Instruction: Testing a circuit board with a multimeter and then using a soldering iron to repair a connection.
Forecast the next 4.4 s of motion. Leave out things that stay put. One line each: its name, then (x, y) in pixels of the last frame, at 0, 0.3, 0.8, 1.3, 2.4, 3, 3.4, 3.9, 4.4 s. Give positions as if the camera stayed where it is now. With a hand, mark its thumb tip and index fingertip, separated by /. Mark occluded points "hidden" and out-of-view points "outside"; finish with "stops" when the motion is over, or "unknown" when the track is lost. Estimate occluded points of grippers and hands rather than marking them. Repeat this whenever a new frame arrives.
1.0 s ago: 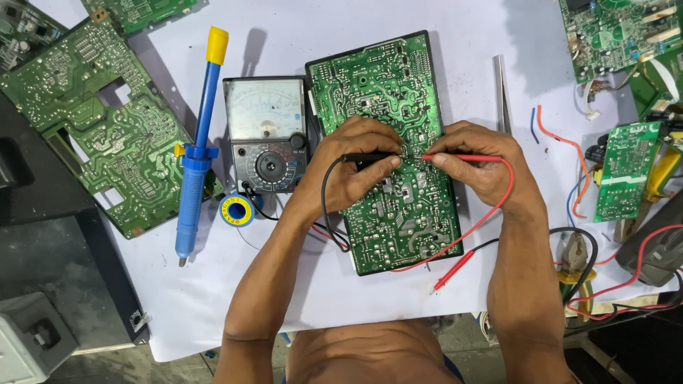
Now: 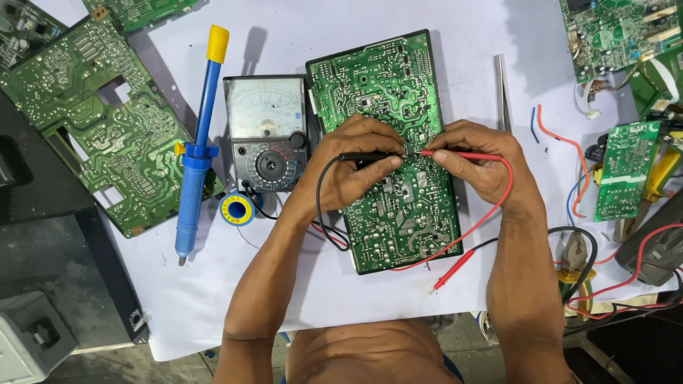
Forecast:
black multimeter probe: (367, 156) (368, 155) (369, 157) (366, 157) (375, 168) (374, 168) (369, 166) (360, 161) (343, 215)
red multimeter probe with red lead: (461, 155) (462, 154) (461, 156) (455, 160) (454, 162) (457, 160) (451, 168) (464, 166) (458, 158)
left hand: (401, 159)/(406, 150) (401, 157)/(406, 148) (402, 159)/(407, 149) (400, 162)/(402, 153) (405, 179)/(408, 170) (405, 180)/(408, 171) (399, 178)/(402, 171) (397, 170)/(401, 161) (373, 194)/(371, 178)
right hand: (434, 156)/(431, 148) (436, 155)/(434, 148) (431, 157)/(430, 150) (427, 163)/(425, 154) (425, 164)/(422, 156) (426, 164)/(425, 157) (426, 173)/(423, 165) (436, 169)/(434, 159) (434, 151)/(433, 141)

